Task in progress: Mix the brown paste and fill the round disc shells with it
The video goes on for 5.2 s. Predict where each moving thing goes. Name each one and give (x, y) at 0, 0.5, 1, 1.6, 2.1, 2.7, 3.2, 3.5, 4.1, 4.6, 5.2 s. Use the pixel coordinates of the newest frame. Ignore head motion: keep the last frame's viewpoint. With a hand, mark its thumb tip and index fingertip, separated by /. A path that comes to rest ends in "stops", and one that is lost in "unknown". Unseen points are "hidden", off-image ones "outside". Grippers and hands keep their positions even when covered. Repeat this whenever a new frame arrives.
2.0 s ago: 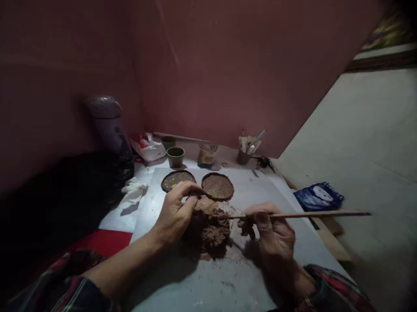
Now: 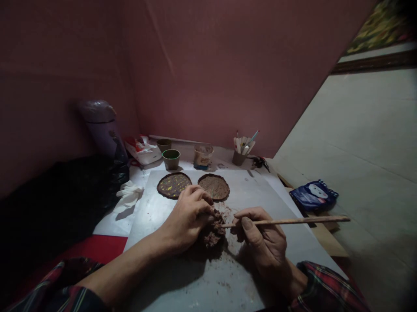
long wooden stick: (284, 222) (285, 223) (293, 235) (285, 232) (271, 209) (283, 213) (281, 217) (280, 219) (283, 220) (280, 213) (286, 217)
lump of brown paste: (211, 234) (210, 235) (213, 242) (210, 236) (211, 236) (213, 242) (212, 241) (210, 236) (211, 238) (211, 238) (213, 245)
left hand: (213, 216)/(215, 221) (211, 215)/(216, 219) (223, 228)/(225, 231) (210, 216)/(211, 219) (210, 218)/(211, 221) (222, 233)/(225, 221) (218, 223)/(219, 225) (213, 217)/(212, 221) (214, 222)/(220, 226) (211, 217)/(218, 217) (228, 231)/(227, 225)
right hand: (244, 221)/(236, 218) (245, 219)/(240, 219) (244, 225)/(241, 230) (245, 224)/(244, 229) (240, 215)/(238, 218) (239, 218)/(239, 225) (240, 221)/(236, 227) (242, 221)/(238, 228) (242, 222)/(238, 229) (242, 215)/(242, 225) (242, 219)/(243, 228)

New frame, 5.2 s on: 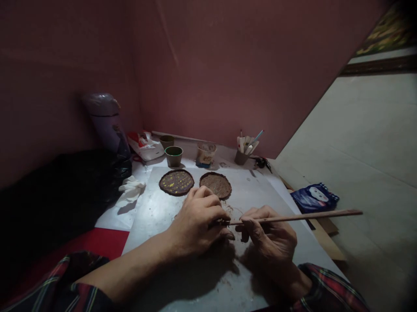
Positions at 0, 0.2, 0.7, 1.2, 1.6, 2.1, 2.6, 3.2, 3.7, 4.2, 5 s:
long wooden stick: (292, 218) (295, 226) (288, 226) (290, 223) (284, 217) (287, 212) (292, 215) (307, 224) (314, 227) (316, 222) (308, 224)
lump of brown paste: (215, 243) (217, 241) (212, 233) (214, 237) (213, 233) (213, 232) (214, 235) (211, 233) stops
left hand: (231, 230)/(229, 223) (226, 223)/(225, 228) (215, 207)/(212, 216) (220, 221)/(224, 226) (217, 210)/(210, 219) (213, 211)/(218, 213) (222, 223)/(223, 223) (211, 206)/(212, 211) (207, 207)/(216, 206) (209, 207)/(216, 202) (203, 206)/(212, 216)
right hand: (245, 218)/(246, 227) (241, 224)/(239, 229) (244, 224)/(241, 232) (242, 222)/(240, 230) (244, 214)/(246, 227) (251, 206)/(257, 228) (250, 209)/(256, 231) (269, 213)/(260, 226) (275, 214)/(265, 224) (271, 210)/(265, 221) (250, 215)/(244, 224)

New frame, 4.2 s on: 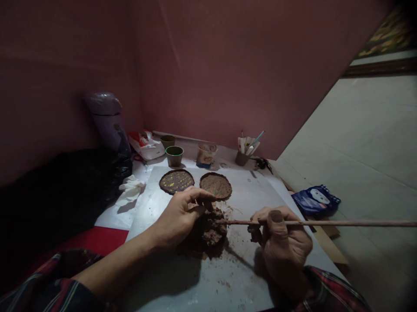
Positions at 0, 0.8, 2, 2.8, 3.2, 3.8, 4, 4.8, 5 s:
long wooden stick: (316, 223) (308, 225) hidden (295, 237) (299, 240) (293, 233) (294, 239) (295, 237) (289, 228)
left hand: (208, 207)/(216, 202) (203, 205)/(211, 216) (205, 199)/(209, 206) (203, 195)/(208, 201) (197, 183)/(199, 197) (180, 170)/(187, 183) stops
right hand: (270, 210)/(265, 222) (249, 215)/(244, 225) unknown

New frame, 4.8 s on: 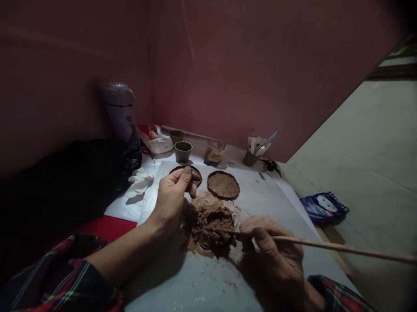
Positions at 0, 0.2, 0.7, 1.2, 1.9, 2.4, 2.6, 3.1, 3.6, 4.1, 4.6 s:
long wooden stick: (316, 244) (309, 234) (313, 241) (319, 231) (313, 226) (315, 219) (318, 224) (319, 234) (319, 232) (317, 226) (315, 222)
right hand: (255, 228)/(244, 236) (254, 224)/(244, 233) (257, 225)/(245, 231) (269, 219)/(256, 230) (255, 216)/(247, 222) (260, 210)/(252, 215) (264, 213)/(254, 222) (272, 218)/(257, 232) (280, 215)/(264, 228) (270, 213)/(258, 224) (264, 214)/(253, 229)

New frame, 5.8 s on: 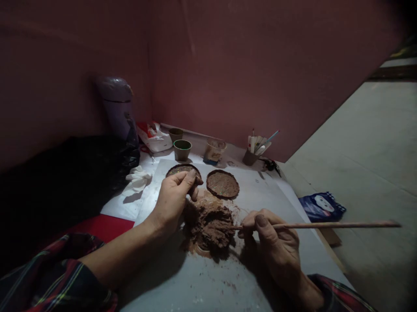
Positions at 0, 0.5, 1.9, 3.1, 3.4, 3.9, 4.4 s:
long wooden stick: (313, 225) (312, 228) (314, 213) (290, 203) (296, 206) (282, 204) (303, 212)
right hand: (257, 218)/(247, 234) (263, 216)/(252, 232) (288, 200)/(274, 210) (272, 191)/(266, 203) (282, 194)/(270, 204) (270, 194)/(263, 206) (264, 203)/(253, 208)

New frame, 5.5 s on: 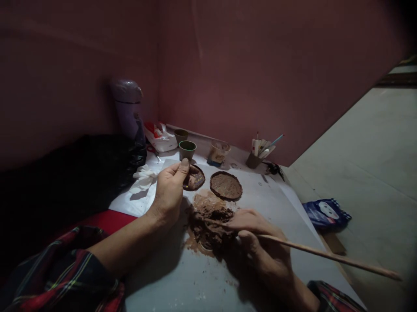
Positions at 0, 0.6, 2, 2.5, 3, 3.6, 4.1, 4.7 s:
long wooden stick: (301, 247) (311, 249) (327, 270) (276, 303) (308, 222) (278, 207) (275, 209) (278, 208)
lump of brown paste: (212, 230) (214, 230) (212, 240) (206, 234) (215, 230) (216, 234) stops
left hand: (191, 158)/(197, 173) (188, 157)/(194, 169) (184, 155)/(191, 168) (185, 155)/(191, 168) (191, 159)/(192, 169) (213, 184)/(207, 183) (208, 188)/(218, 180) (143, 85)/(111, 63)
right hand: (243, 230)/(231, 229) (249, 226)/(237, 224) (260, 244)/(244, 256) (217, 258)/(211, 254) (252, 212)/(246, 221) (255, 215)/(253, 239) (247, 217)/(246, 224) (252, 218)/(249, 225)

